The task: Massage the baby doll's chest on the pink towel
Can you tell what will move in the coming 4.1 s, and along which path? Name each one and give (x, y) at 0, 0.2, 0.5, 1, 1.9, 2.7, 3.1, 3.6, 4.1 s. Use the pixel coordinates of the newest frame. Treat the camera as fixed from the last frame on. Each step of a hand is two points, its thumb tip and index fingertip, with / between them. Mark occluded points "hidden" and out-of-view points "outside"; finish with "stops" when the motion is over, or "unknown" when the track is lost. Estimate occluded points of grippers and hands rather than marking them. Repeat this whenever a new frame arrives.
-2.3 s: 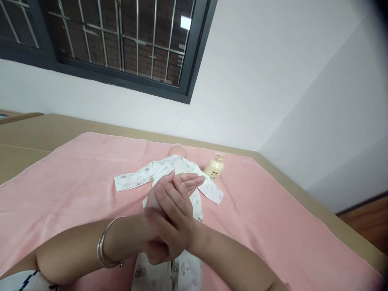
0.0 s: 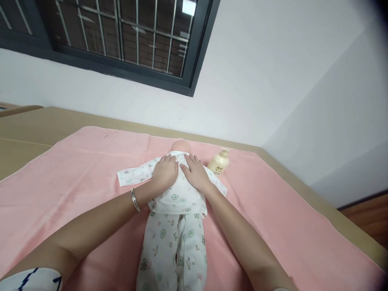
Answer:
right hand: (182, 163)/(185, 155) (180, 169)/(182, 159) (184, 163)/(182, 156) (184, 163)/(179, 158) stops

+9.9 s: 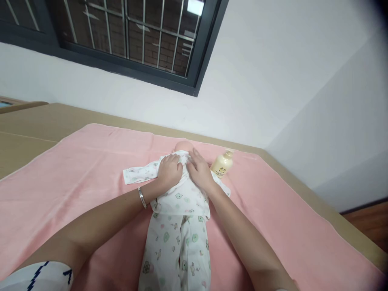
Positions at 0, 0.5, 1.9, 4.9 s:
left hand: (179, 162)/(180, 157) (180, 163)/(182, 158) (184, 146)/(193, 152) (179, 159)/(184, 154)
right hand: (187, 161)/(186, 151) (187, 169)/(182, 155) (219, 163)/(222, 152) (189, 174)/(184, 157)

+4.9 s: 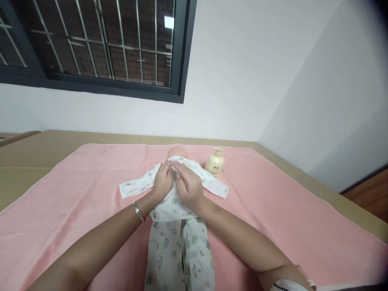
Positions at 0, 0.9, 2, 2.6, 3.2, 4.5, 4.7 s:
left hand: (172, 165)/(176, 159) (171, 168)/(174, 161) (175, 172)/(178, 162) (174, 169)/(176, 162) (178, 173)/(178, 164) (177, 167)/(179, 162) (177, 168)/(178, 162)
right hand: (180, 177)/(173, 162) (180, 169)/(181, 162) (180, 171)/(175, 163) (181, 169)/(178, 162) (183, 165)/(180, 160) (182, 169)/(179, 167) (184, 165)/(181, 165)

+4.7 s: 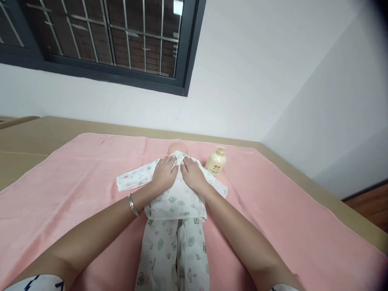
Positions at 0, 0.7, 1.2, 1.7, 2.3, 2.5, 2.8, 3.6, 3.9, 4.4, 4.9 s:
right hand: (183, 162)/(179, 162) (182, 169)/(180, 165) (179, 170)/(179, 162) (180, 168)/(177, 160) (178, 172)/(176, 163) (180, 167)/(178, 158) (180, 166)/(178, 159) (179, 169)/(180, 161) (181, 164)/(178, 160) (181, 164)/(179, 159) (179, 167)/(179, 159)

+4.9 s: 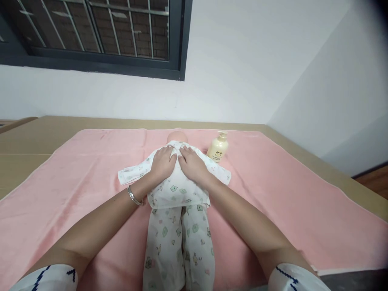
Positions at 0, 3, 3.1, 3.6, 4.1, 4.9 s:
left hand: (174, 153)/(175, 148) (204, 121)/(209, 128) (203, 122)/(210, 128) (202, 124)/(209, 128) (162, 132)/(171, 133) (151, 133)/(188, 133)
right hand: (179, 157)/(179, 149) (234, 129)/(226, 117) (229, 133)/(222, 124) (217, 144)/(220, 129) (168, 170)/(171, 144) (142, 239)/(146, 167)

